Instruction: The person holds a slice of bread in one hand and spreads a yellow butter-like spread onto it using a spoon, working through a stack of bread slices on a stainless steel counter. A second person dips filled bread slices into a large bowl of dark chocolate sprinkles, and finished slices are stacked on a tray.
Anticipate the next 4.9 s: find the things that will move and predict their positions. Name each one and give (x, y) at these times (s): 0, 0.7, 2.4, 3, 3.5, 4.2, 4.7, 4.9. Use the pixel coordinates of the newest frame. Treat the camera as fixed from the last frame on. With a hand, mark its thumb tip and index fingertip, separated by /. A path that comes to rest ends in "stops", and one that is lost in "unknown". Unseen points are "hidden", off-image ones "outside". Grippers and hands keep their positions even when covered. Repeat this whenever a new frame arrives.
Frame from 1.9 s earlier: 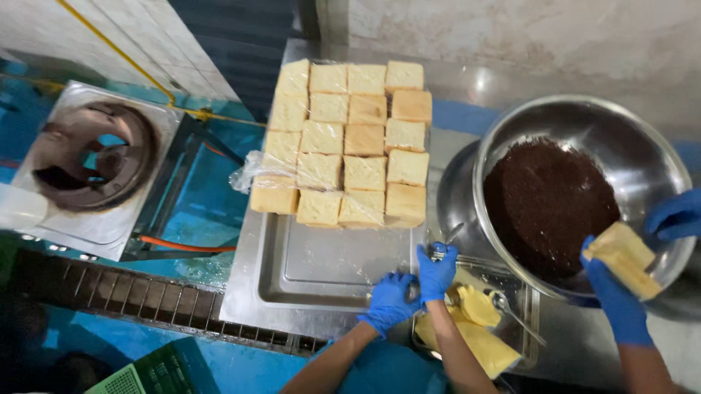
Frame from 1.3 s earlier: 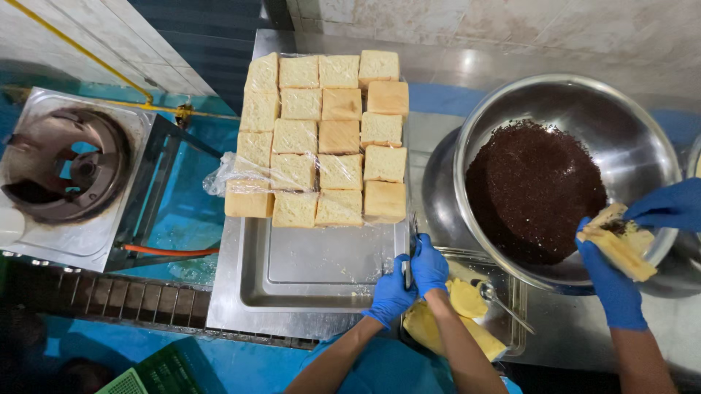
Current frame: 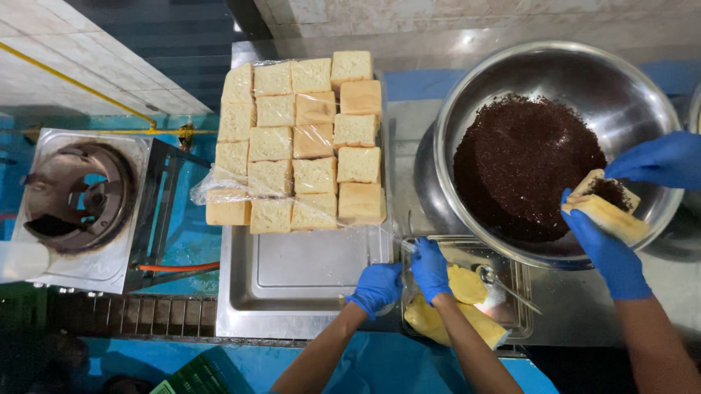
metal spoon: (410, 227) (440, 92) outside outside outside (377, 14) (358, 81) (354, 139)
clear plastic wrap: (296, 181) (289, 154) (267, 80) (261, 67) (263, 73) (279, 51) stops
thick split bread slice: (228, 208) (228, 208) (228, 208) (228, 208) (228, 208) (228, 208) (224, 185) (223, 201)
left hand: (400, 280)/(399, 274) (387, 271)/(387, 267) (287, 188)/(280, 177) (136, 141)/(141, 134) (118, 112)/(119, 109) (112, 86)/(105, 73) (164, 176)/(110, 154) (140, 216)/(122, 198)
right hand: (415, 249)/(416, 241) (420, 117)/(421, 109) outside outside outside/(356, 0) (370, 23)/(369, 23) (342, 111)/(334, 100) (340, 172)/(333, 159)

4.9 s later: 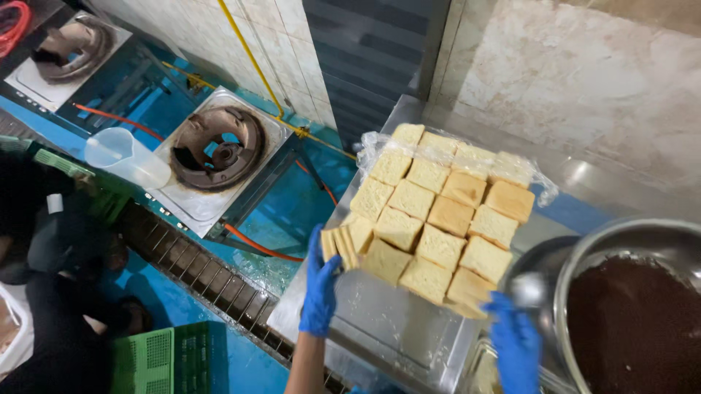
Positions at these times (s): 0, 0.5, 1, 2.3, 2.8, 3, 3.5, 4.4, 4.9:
metal spoon: (527, 291) outside outside outside outside outside outside outside outside
thick split bread slice: (344, 244) outside outside outside outside outside outside outside outside
left hand: (337, 258)/(322, 232) outside outside outside outside outside outside outside outside
right hand: (501, 310)/(497, 293) outside outside outside outside outside outside outside outside

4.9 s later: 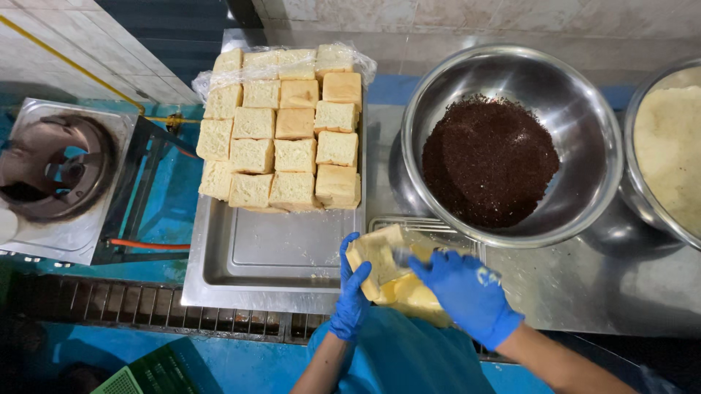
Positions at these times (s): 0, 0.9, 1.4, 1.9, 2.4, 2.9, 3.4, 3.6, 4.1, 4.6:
metal spoon: (402, 257) (426, 275) (412, 277) (406, 250) (432, 279) (481, 323) (512, 305) (501, 295) (447, 279) (431, 262)
thick split bread slice: (378, 258) (368, 240) (399, 237) (408, 240) (435, 241) (514, 244) (577, 195) stops
thick split bread slice: (250, 190) (250, 190) (250, 190) (250, 190) (250, 190) (250, 190) (250, 190) (250, 190) (246, 196) (220, 204)
left hand: (368, 265)/(356, 233) (339, 240)/(350, 220) (360, 234)/(382, 213) (367, 238)/(389, 218) (400, 232)/(422, 215) (483, 239)/(496, 215) (474, 235)/(482, 211) (301, 212)/(286, 192) (249, 214)/(236, 179) (237, 213)/(195, 194)
right hand: (436, 280)/(411, 258) (453, 283)/(435, 275) (449, 298)/(416, 274) (446, 284)/(422, 257) (492, 311)/(465, 282) (514, 259)/(488, 249) (564, 231)/(536, 218) (561, 224)/(532, 212) (530, 246)/(505, 232) (528, 239)/(503, 225)

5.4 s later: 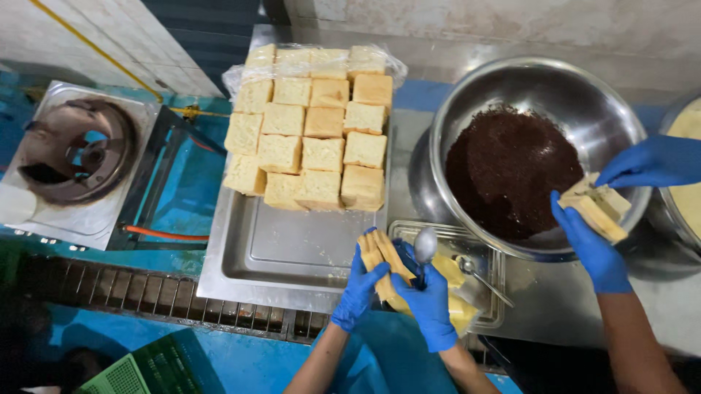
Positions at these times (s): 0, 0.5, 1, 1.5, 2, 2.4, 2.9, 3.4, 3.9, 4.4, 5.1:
metal spoon: (425, 248) (437, 242) (484, 267) (460, 276) (429, 277) (427, 281) (437, 285) (454, 287) (468, 264) (441, 274) (402, 272)
thick split bread slice: (382, 263) (399, 264) (369, 264) (388, 265) (402, 267) (410, 272) (411, 277) (402, 270) (389, 265) (387, 258) (398, 255)
left hand: (383, 266)/(373, 239) (390, 268)/(384, 239) (358, 264)/(349, 244) (376, 264)/(366, 242) (396, 267)/(382, 241) (403, 270)/(392, 244) (406, 274)/(397, 249) (394, 267)/(386, 243) (374, 264)/(370, 239) (363, 257)/(367, 238) (366, 252)/(375, 233)
right hand: (591, 209)/(560, 193) (597, 212)/(567, 196) (520, 254)/(505, 241) (485, 281)/(469, 276) (457, 298)/(444, 280) (456, 301)/(448, 287) (466, 304)/(461, 291) (491, 305)/(461, 285) (478, 278)/(465, 268) (469, 292)/(454, 280) (442, 302)/(414, 272)

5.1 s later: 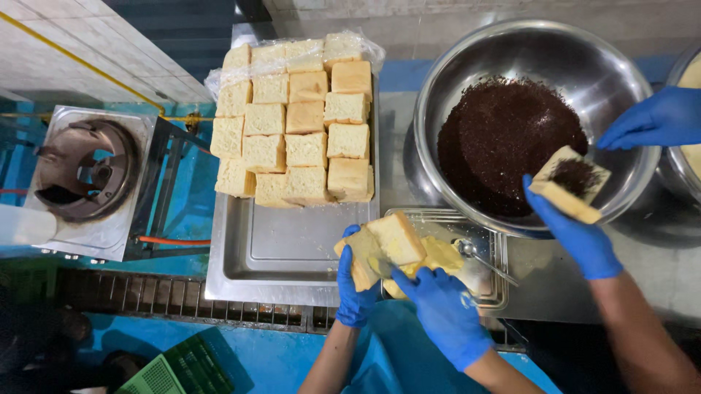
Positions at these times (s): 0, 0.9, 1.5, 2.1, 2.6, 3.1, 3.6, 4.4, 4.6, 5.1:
metal spoon: (383, 266) (397, 260) (408, 277) (396, 270) (410, 285) (398, 276) (410, 267) (419, 298) (437, 280) (479, 267)
thick split bread slice: (380, 248) (390, 249) (404, 253) (389, 248) (388, 247) (396, 253) (409, 254) (395, 250) (388, 245) (375, 249)
left hand: (347, 249)/(357, 229) (349, 249)/(367, 228) (365, 257)/(377, 233) (350, 263)/(361, 234) (342, 258)/(361, 230) (352, 264)/(366, 236) (365, 258)/(380, 234) (354, 252)/(373, 229) (349, 247)/(374, 227) (338, 249)/(365, 229)
right hand: (425, 293)/(396, 265) (435, 292)/(405, 267) (445, 304)/(421, 281) (415, 295)/(414, 295) (432, 307)/(428, 306) (441, 307)/(415, 282) (448, 298)/(419, 280) (458, 316)/(436, 302) (468, 306)/(453, 291) (493, 299)/(488, 281)

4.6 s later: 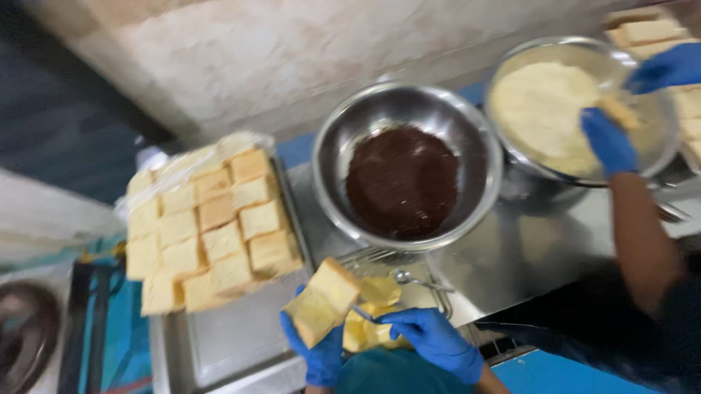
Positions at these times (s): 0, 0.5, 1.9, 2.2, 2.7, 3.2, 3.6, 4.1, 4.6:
metal spoon: (365, 315) (404, 289) (402, 275) (404, 275) (400, 276) (396, 278) (396, 279) (393, 279) (390, 279)
thick split bread slice: (321, 301) (309, 310) (340, 298) (325, 292) (360, 261) (384, 238) (384, 237) (424, 233) (472, 209)
left hand: (283, 317)/(303, 289) (274, 323)/(297, 294) (293, 308)/(310, 284) (277, 305)/(301, 277) (307, 268)/(333, 246) (330, 239)/(359, 222) (329, 238)/(357, 220) (368, 227)/(393, 216) (422, 202)/(442, 193)
right hand: (398, 328)/(382, 320) (425, 313)/(416, 298) (426, 295)/(417, 284) (422, 291)/(413, 283) (409, 284)/(403, 281) (408, 284)/(396, 286) (406, 285)/(399, 283) (419, 282)/(410, 258) (448, 235)/(441, 219)

